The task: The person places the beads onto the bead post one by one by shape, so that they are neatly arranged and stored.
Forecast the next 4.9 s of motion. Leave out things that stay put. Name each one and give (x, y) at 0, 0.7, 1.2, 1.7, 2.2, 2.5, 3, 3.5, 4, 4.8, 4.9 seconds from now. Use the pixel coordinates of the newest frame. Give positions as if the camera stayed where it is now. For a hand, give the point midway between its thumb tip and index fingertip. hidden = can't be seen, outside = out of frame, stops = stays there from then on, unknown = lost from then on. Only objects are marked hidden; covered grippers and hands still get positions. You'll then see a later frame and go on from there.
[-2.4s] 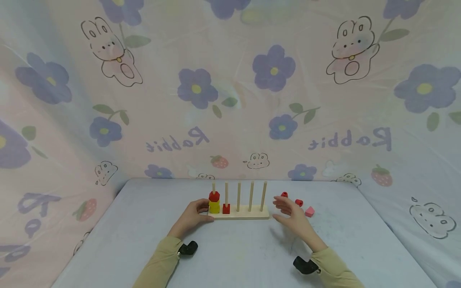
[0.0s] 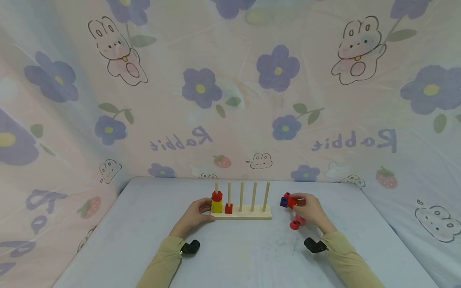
red cube bead: (292, 202) (270, 173) (241, 175) (231, 179) (230, 179) (229, 183) (229, 197) (229, 202) stops
right hand: (295, 203) (274, 175) (245, 177) (233, 179) (232, 181) (232, 184) (232, 198) (232, 204) (245, 210) (284, 203) (286, 201)

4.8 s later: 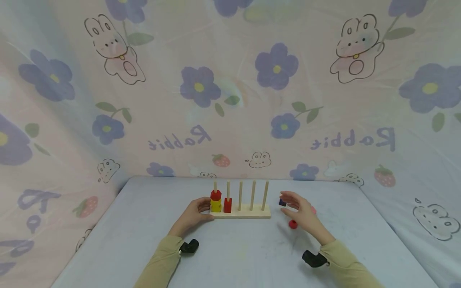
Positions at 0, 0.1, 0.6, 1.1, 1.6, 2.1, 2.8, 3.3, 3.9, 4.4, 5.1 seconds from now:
dark blue cube bead: (282, 202) (282, 202) (282, 202) (283, 200) (282, 198) (277, 173) (249, 167) (235, 174) (229, 179) (228, 186) (228, 197)
right hand: (283, 202) (285, 200) (285, 196) (284, 199) (285, 197) (280, 174) (252, 167) (236, 175) (230, 180) (231, 186) (232, 196)

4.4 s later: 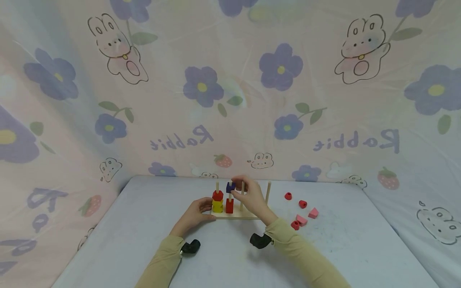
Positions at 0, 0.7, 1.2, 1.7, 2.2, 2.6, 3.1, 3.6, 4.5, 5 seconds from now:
dark blue cube bead: (230, 187) (230, 198) stops
red rounded bead: (295, 226) (295, 226) (295, 226) (295, 226) (295, 226) (295, 226) (295, 226) (292, 230) (287, 208) (266, 184)
right hand: (233, 187) (234, 197) (236, 198) (252, 210) (283, 214) (297, 220) (298, 224) (294, 230) (288, 211) (268, 185)

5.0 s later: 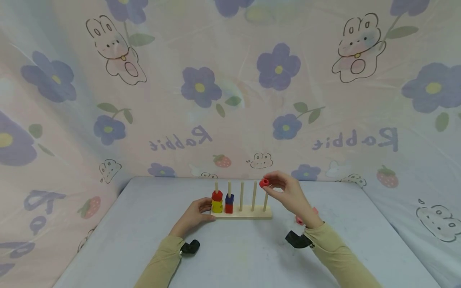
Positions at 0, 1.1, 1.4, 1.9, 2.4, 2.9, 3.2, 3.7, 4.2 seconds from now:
red rounded bead: (264, 183) (242, 182) (242, 185) (242, 196) (241, 206) stops
right hand: (266, 184) (243, 183) (244, 183) (244, 197) (244, 206) (244, 208) (244, 209) (245, 209) (264, 211)

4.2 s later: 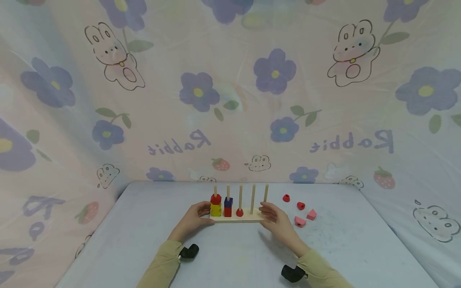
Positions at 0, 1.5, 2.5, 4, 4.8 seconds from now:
red rounded bead: (301, 206) (300, 204) (285, 179) (241, 183) (241, 187)
right hand: (262, 214) (301, 205) (286, 179) (242, 183) (241, 188)

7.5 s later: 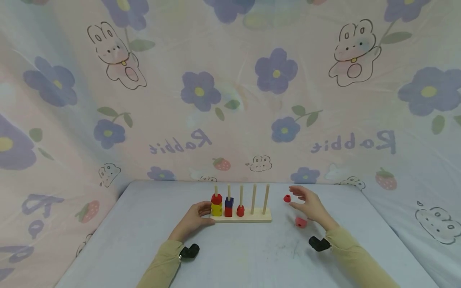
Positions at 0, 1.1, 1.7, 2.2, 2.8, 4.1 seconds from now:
red rounded bead: (287, 198) (285, 203) (283, 206) (284, 199) (274, 180) (245, 185)
right hand: (292, 197) (287, 203) (285, 208) (287, 202) (277, 181) (246, 186)

